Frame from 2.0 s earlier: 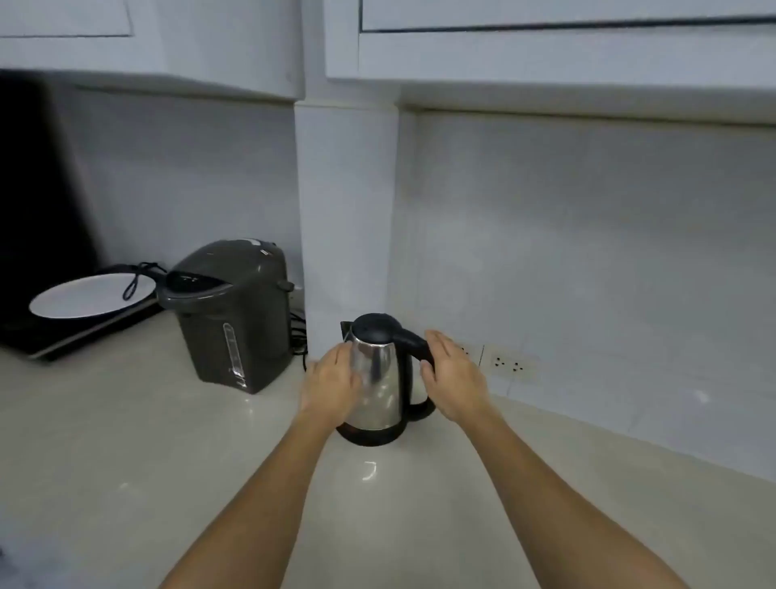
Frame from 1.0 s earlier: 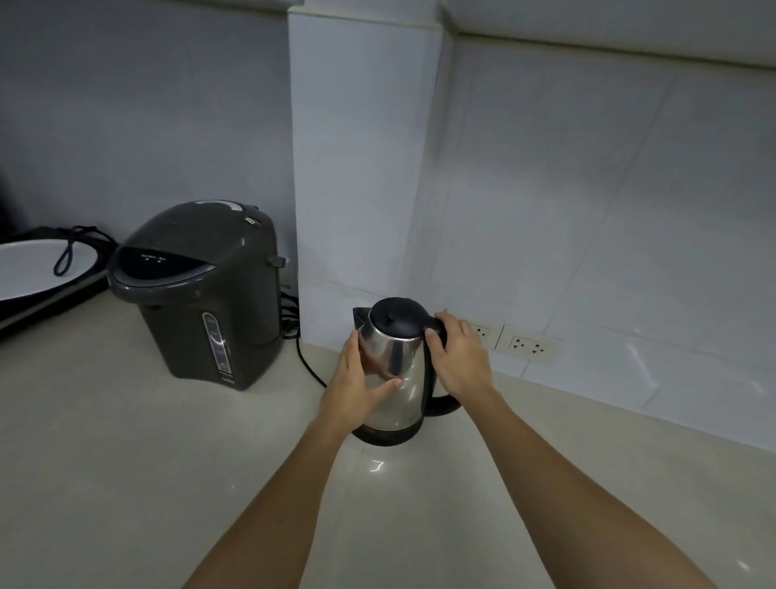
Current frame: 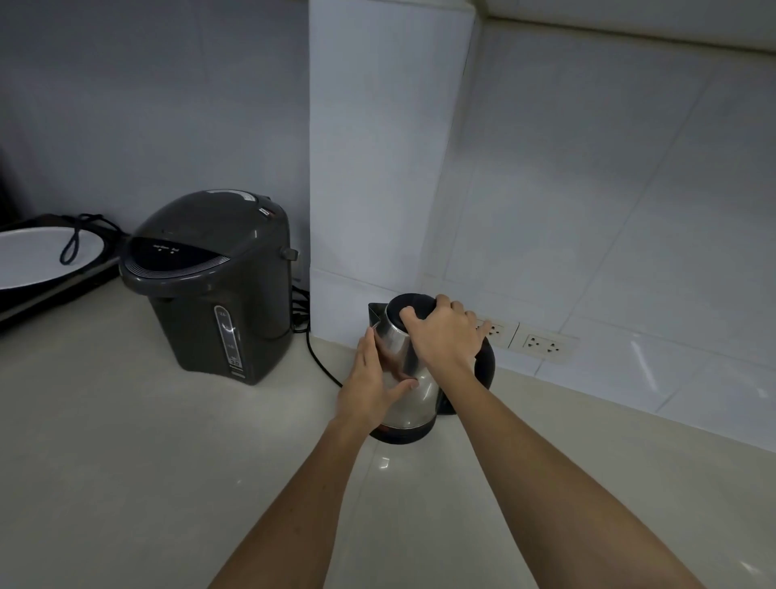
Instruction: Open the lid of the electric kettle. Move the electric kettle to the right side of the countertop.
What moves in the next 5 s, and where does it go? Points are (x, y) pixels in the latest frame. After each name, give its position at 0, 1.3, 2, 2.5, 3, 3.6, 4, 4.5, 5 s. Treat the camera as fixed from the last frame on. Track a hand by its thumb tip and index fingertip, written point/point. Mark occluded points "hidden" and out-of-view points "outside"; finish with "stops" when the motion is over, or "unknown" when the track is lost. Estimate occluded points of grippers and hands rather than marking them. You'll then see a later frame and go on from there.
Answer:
stainless steel electric kettle: (409, 372) (411, 371) (411, 371) (434, 355) (606, 417) (704, 523) (697, 517) (693, 512) (689, 512)
left hand: (419, 380)/(369, 324) (420, 382)/(369, 326) (420, 379)/(368, 328) (448, 368)/(395, 311) (640, 442)/(574, 366) (763, 558)/(669, 473) (761, 567)/(685, 486) (748, 564)/(685, 485) (736, 564)/(675, 479)
right hand: (412, 306)/(438, 307) (479, 368)/(501, 342) (478, 375)/(494, 336) (512, 366)/(529, 322) (719, 442)/(746, 391) outside outside outside outside

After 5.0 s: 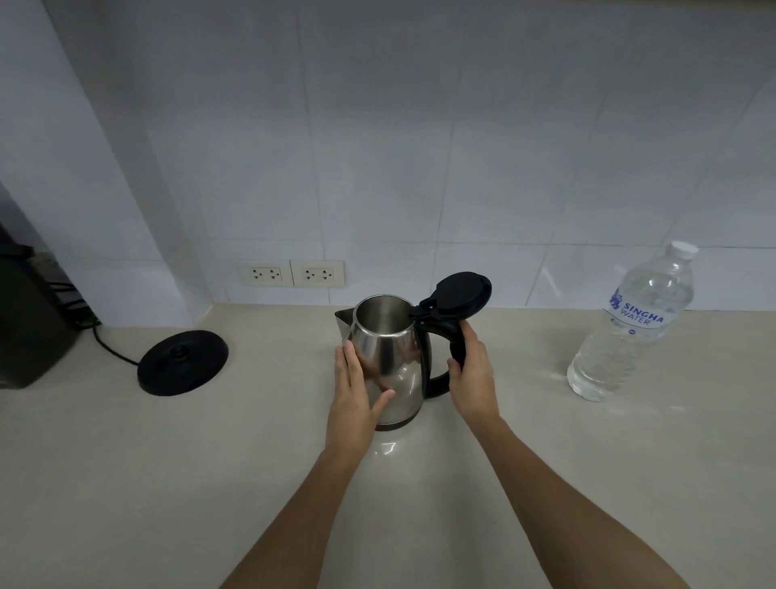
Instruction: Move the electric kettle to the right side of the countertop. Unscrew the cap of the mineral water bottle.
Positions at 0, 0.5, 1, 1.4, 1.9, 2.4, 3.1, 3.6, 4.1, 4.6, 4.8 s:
clear plastic water bottle: (629, 325) (629, 325) (629, 325) (629, 325) (635, 327) (604, 360) (454, 437) (451, 434) (445, 422) stops
white bottle cap: (683, 250) (683, 250) (683, 250) (683, 250) (676, 251) (643, 276) (476, 343) stops
left hand: (393, 385)/(343, 340) (434, 384)/(423, 335) (581, 346)/(576, 300) (664, 330)/(617, 279) (668, 334)/(623, 294) (638, 370)/(586, 319) (492, 455)/(442, 378) (488, 464)/(438, 393) (485, 464)/(438, 400) stops
right hand: (457, 363)/(462, 318) (511, 358)/(513, 324) (671, 277)/(669, 239) (691, 255)/(686, 230) (666, 251)/(675, 250) (623, 278)/(642, 279) (452, 354)/(475, 353) (447, 349)/(481, 340) (469, 356)/(456, 354) (502, 368)/(446, 352) (453, 370)/(436, 313)

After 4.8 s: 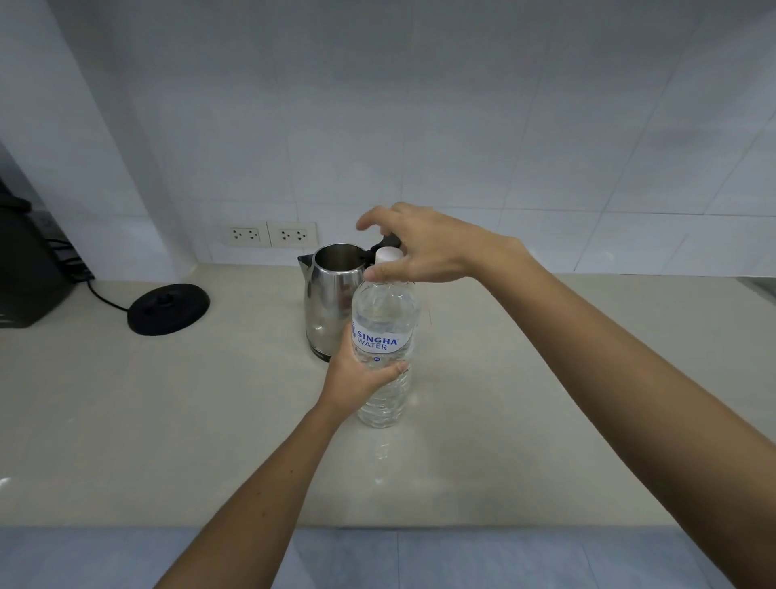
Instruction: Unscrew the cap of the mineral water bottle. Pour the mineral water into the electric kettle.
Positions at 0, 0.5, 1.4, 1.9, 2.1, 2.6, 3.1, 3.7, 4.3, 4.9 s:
clear plastic water bottle: (384, 345) (381, 344) (376, 340) (376, 339) (376, 337) (354, 340) (267, 304) (233, 267) (230, 261) (224, 259)
white bottle cap: (388, 256) (421, 238) (459, 406) stops
left hand: (408, 368)/(376, 320) (408, 368)/(375, 322) (406, 370)/(365, 325) (425, 352)/(349, 329) (423, 346)/(349, 327) (399, 355)/(335, 323) (295, 322)/(258, 267) (230, 290)/(228, 234) (219, 281)/(229, 224) (219, 277)/(231, 219)
right hand: (366, 273)/(361, 234) (417, 249)/(412, 232) (460, 413)/(461, 408) (460, 416)/(462, 403) (464, 418)/(465, 405) (449, 360)/(447, 330) (401, 261)/(402, 222) (389, 262)/(401, 224) (391, 267)/(402, 226) (394, 269)/(401, 226)

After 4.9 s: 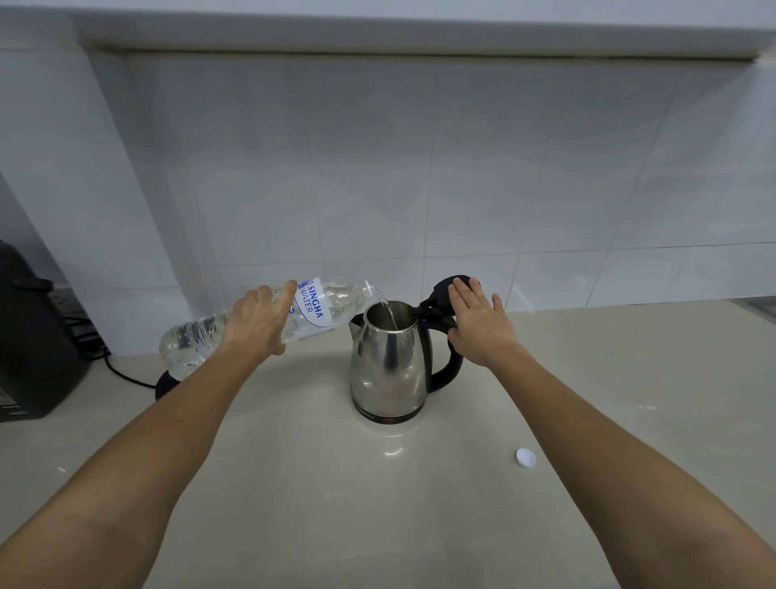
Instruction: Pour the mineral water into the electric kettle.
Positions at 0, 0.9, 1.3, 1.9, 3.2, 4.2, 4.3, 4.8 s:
clear plastic water bottle: (267, 325) (263, 317) (258, 312) (251, 304) (248, 306) (247, 306) (248, 306) (272, 308)
left hand: (276, 347)/(286, 287) (269, 343)/(280, 283) (265, 333)/(278, 273) (260, 326)/(271, 263) (255, 329)/(269, 264) (254, 328)/(270, 263) (256, 328)/(271, 262) (283, 336)/(272, 273)

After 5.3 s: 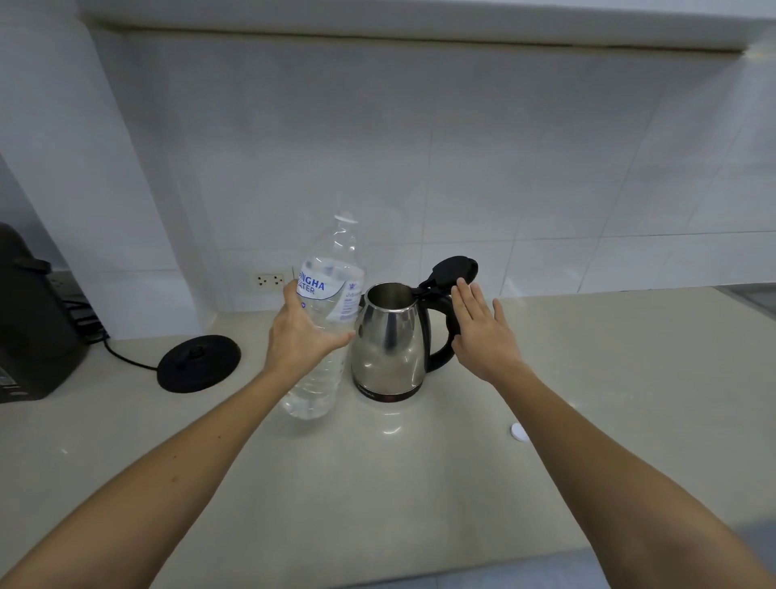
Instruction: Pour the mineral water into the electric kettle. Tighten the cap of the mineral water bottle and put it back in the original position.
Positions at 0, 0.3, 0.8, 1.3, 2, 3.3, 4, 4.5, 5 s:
clear plastic water bottle: (323, 321) (381, 348) (456, 377) (459, 379) (482, 389) (483, 390) (483, 390) (474, 391) (456, 386)
white bottle cap: (519, 431) (519, 431) (519, 431) (513, 436) (486, 278) (452, 302) stops
left hand: (356, 331)/(303, 282) (410, 366)/(359, 316) (479, 399)/(414, 357) (482, 408)/(410, 362) (483, 363)/(418, 304) (477, 365)/(428, 315) (476, 365)/(428, 316) (479, 362)/(420, 312) (454, 438)/(423, 384)
right hand: (460, 332)/(460, 285) (493, 378)/(489, 334) (534, 439)/(521, 406) (517, 437)/(504, 428) (478, 283)/(485, 273) (454, 312)/(448, 294) (452, 306)/(455, 297) (435, 290)/(474, 298) (442, 341)/(449, 305)

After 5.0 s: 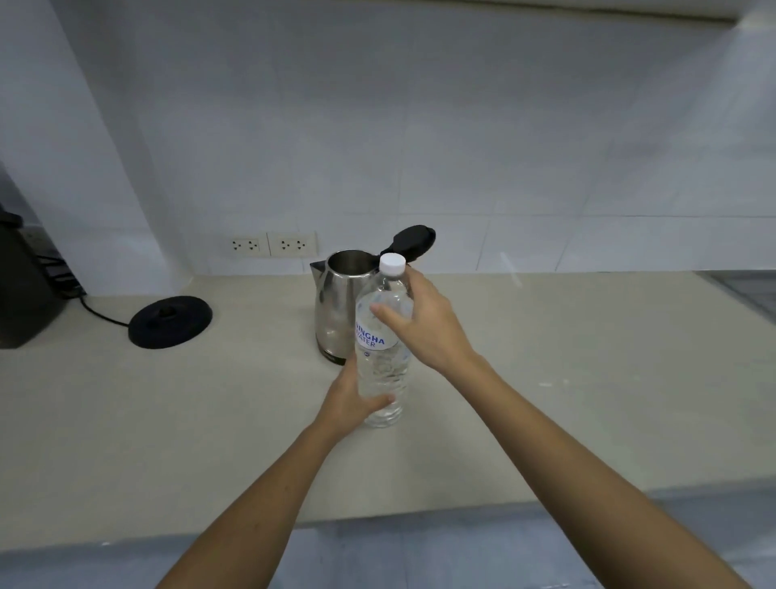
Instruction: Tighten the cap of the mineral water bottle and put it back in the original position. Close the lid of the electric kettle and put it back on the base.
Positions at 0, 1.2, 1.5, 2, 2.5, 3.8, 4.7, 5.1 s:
stainless steel electric kettle: (339, 307) (339, 307) (339, 307) (339, 307) (339, 307) (356, 307) (358, 314) (359, 314)
clear plastic water bottle: (383, 345) (520, 257) (526, 253) (525, 253) (525, 254) (517, 256) stops
white bottle cap: (392, 264) (543, 173) (544, 183) (541, 193) stops
left hand: (395, 398)/(373, 347) (523, 307)/(487, 277) (524, 293)/(494, 274) (525, 291)/(494, 275) (521, 294)/(489, 270) (353, 306)/(312, 279) (359, 318)/(315, 276) (356, 319)/(314, 276)
right hand: (375, 302)/(389, 269) (535, 182)/(533, 189) (540, 195)/(534, 188) (539, 200)/(532, 195) (544, 202)/(535, 197) (406, 246)/(432, 221) (340, 257)/(346, 234) (332, 261)/(339, 243)

